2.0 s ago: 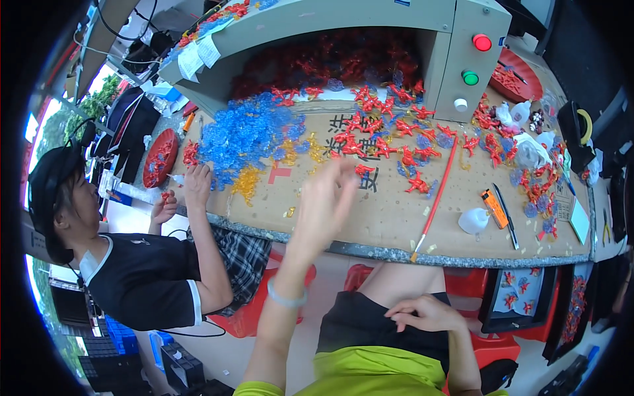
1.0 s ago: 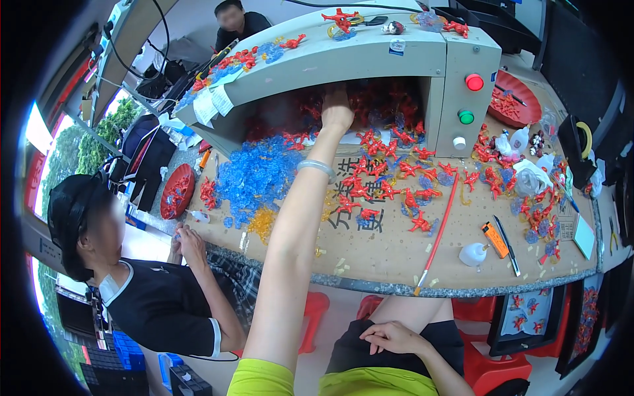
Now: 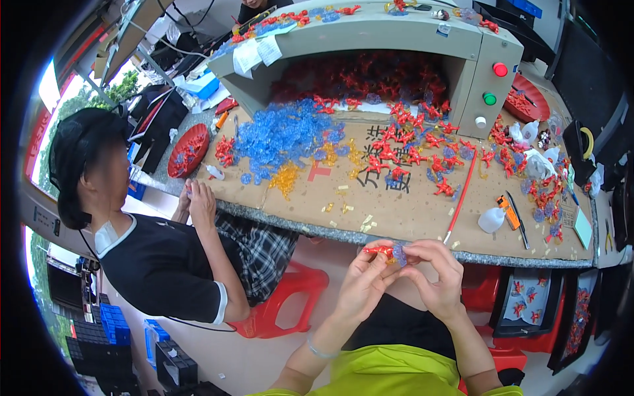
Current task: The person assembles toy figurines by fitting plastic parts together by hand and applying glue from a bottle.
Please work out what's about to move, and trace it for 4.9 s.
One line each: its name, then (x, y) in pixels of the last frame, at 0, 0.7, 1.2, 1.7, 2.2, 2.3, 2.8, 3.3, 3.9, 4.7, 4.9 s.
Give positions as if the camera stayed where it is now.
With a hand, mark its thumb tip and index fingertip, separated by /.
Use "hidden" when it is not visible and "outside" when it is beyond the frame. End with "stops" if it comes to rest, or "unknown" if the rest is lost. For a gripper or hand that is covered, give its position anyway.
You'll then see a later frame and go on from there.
red toy figurine with blue base and amber piece: (387, 253) (395, 273) (398, 279) (409, 283) (407, 274) stops
left hand: (380, 256)/(387, 243) (392, 275)/(392, 263) (396, 278)/(399, 265) (405, 283)/(406, 271) (399, 278)/(400, 268) (399, 275)/(399, 265) (403, 270)/(402, 262) (394, 260)/(401, 261) (402, 268)/(402, 258) (406, 278)/(405, 255) (404, 279)/(404, 260)
right hand: (405, 272)/(409, 250) (399, 293)/(403, 264) (412, 281)/(409, 275) (421, 279)/(417, 281) (422, 284)/(413, 272) (415, 288)/(408, 274) (415, 283)/(413, 275) (420, 277)/(413, 272) (417, 276)/(416, 273) (420, 280)/(421, 272) (420, 281)/(422, 274)

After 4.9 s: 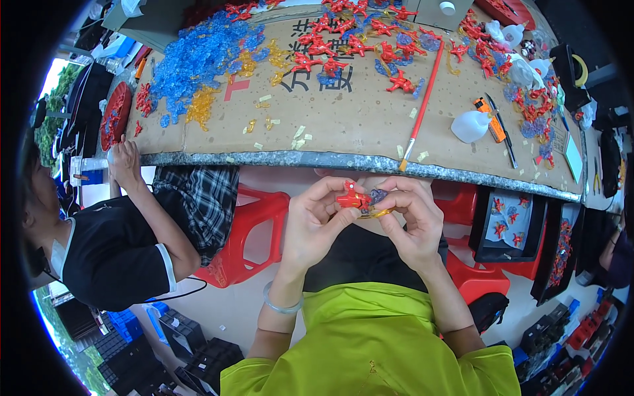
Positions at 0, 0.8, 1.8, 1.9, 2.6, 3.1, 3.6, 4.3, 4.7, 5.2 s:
red toy figurine with blue base and amber piece: (361, 200) (352, 189) (353, 188) (353, 186) (369, 182) (363, 197) (353, 190) (342, 179) (323, 175) (308, 180)
left hand: (359, 212)/(356, 186) (352, 196)/(351, 180) (345, 199)/(346, 177) (345, 198)/(347, 170) (357, 196)/(348, 161) (359, 203)/(369, 181) (354, 191)/(355, 178) (345, 187)/(342, 170) (317, 180)/(326, 161) (290, 181)/(307, 163)
right hand: (382, 212)/(382, 204) (370, 214)/(378, 188) (367, 210)/(374, 184) (364, 209)/(374, 184) (383, 200)/(384, 185) (379, 209)/(376, 188) (370, 206)/(373, 201) (364, 201)/(370, 186) (343, 201)/(352, 185) (458, 161)/(500, 151)

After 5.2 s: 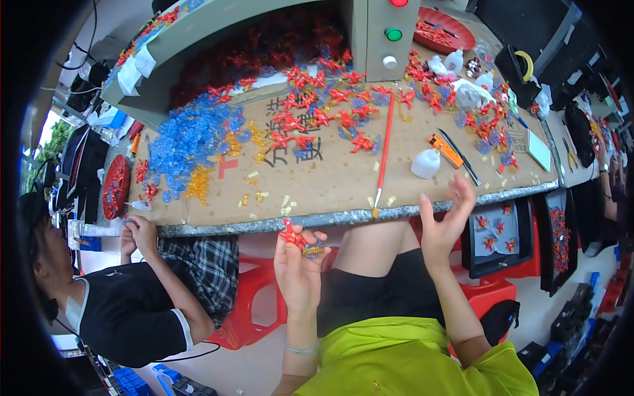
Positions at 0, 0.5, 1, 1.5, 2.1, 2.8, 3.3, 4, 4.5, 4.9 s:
red toy figurine with blue base and amber piece: (300, 242) (335, 244) (338, 251) (341, 254) (343, 256) (345, 256) (345, 258) (327, 250) (316, 237) (310, 233)
white plastic glue bottle: (426, 163) (420, 192) (389, 263) (391, 268) (391, 267) (393, 267) (394, 268) (431, 161) (415, 161) (415, 161)
left hand: (286, 244)/(297, 228) (316, 242)/(335, 226) (319, 244)/(344, 236) (323, 243)/(349, 239) (324, 243)/(352, 238) (327, 245)/(353, 240) (328, 245)/(353, 242) (310, 243)/(330, 234) (301, 237)/(317, 220) (296, 240)/(303, 218)
right hand: (424, 199)/(458, 179) (416, 199)/(426, 172) (387, 271)/(395, 245) (389, 277)/(396, 252) (390, 275)/(395, 250) (392, 276)/(395, 251) (391, 277)/(396, 253) (426, 171)/(432, 149) (446, 200)/(466, 178) (343, 248)/(344, 220)

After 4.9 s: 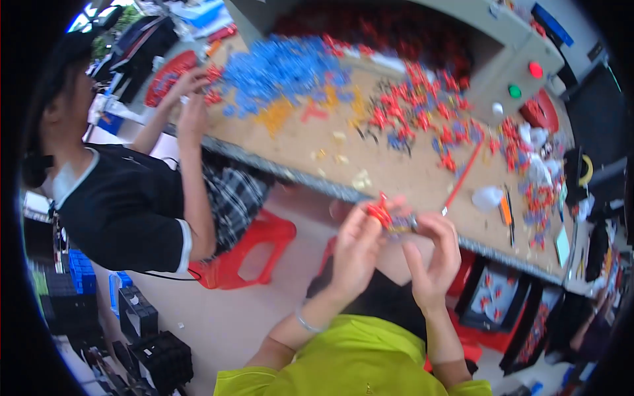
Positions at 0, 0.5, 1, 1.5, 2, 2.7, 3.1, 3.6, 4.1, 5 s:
red toy figurine with blue base and amber piece: (388, 217) (390, 234) (391, 231) (393, 235) (396, 234) (396, 238) (399, 239) (398, 243) (399, 248) (407, 255)
left hand: (374, 217)/(386, 201) (382, 238)/(387, 223) (384, 235)/(388, 222) (388, 238)/(391, 225) (391, 237)/(396, 225) (392, 239)/(396, 227) (391, 239)/(398, 228) (390, 240)/(399, 230) (393, 250)/(397, 237) (400, 253)/(401, 247)
right hand: (408, 244)/(423, 221) (400, 246)/(409, 221) (407, 243)/(411, 228) (412, 245)/(410, 236) (414, 245)/(412, 236) (412, 250)/(410, 241) (412, 254)/(410, 241) (408, 256)/(408, 245) (410, 264)/(412, 252) (415, 267)/(423, 254)

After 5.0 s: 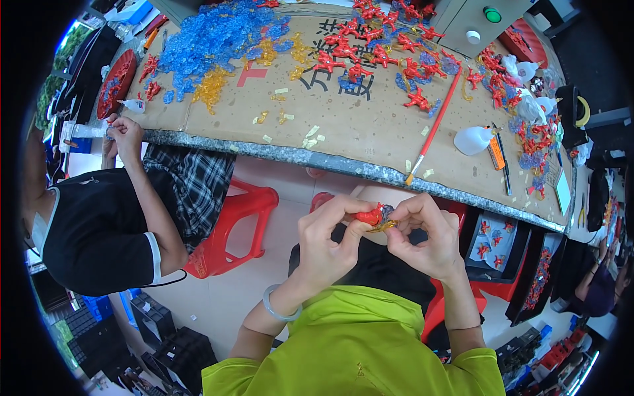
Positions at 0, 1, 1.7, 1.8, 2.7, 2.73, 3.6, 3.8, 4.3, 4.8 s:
red toy figurine with blue base and amber piece: (375, 217) (367, 202) (358, 206) (361, 207) (356, 211) (356, 211) (357, 210) (357, 210) (357, 207) (351, 194)
left hand: (366, 216)/(366, 208) (361, 203)/(360, 195) (354, 203)/(356, 205) (357, 204)/(359, 207) (349, 207)/(355, 209) (349, 206)/(356, 209) (350, 203)/(356, 207) (350, 203)/(356, 208) (350, 203)/(355, 203) (337, 190)/(341, 191)
right hand: (389, 229)/(396, 213) (383, 212)/(397, 198) (367, 211)/(372, 184) (369, 212)/(373, 185) (369, 215)/(368, 183) (369, 214)/(369, 183) (369, 213)/(370, 185) (365, 212)/(371, 187) (369, 209)/(373, 189) (379, 219)/(372, 181)

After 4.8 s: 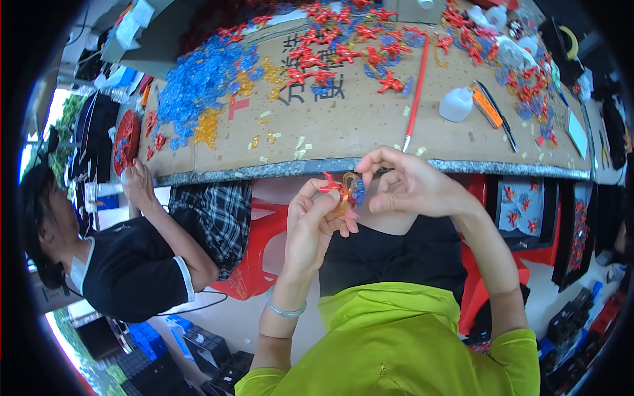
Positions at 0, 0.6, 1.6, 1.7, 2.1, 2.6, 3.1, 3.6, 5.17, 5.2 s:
red toy figurine with blue base and amber piece: (344, 191) (348, 183) (338, 170) (335, 171) (334, 179) (332, 192) (336, 196) (337, 196) (336, 188) (336, 188)
left hand: (331, 191)/(336, 191) (329, 176)/(343, 185) (348, 200)/(336, 168) (350, 197)/(340, 167) (346, 196)/(338, 167) (337, 197)/(339, 183) (335, 196)/(336, 173) (336, 199)/(339, 182) (335, 193)/(342, 178) (335, 193)/(342, 178)
right hand: (373, 210)/(361, 175) (369, 187)/(359, 164) (366, 164)/(339, 170) (362, 165)/(335, 168) (359, 172)/(334, 169) (349, 182)/(329, 168) stops

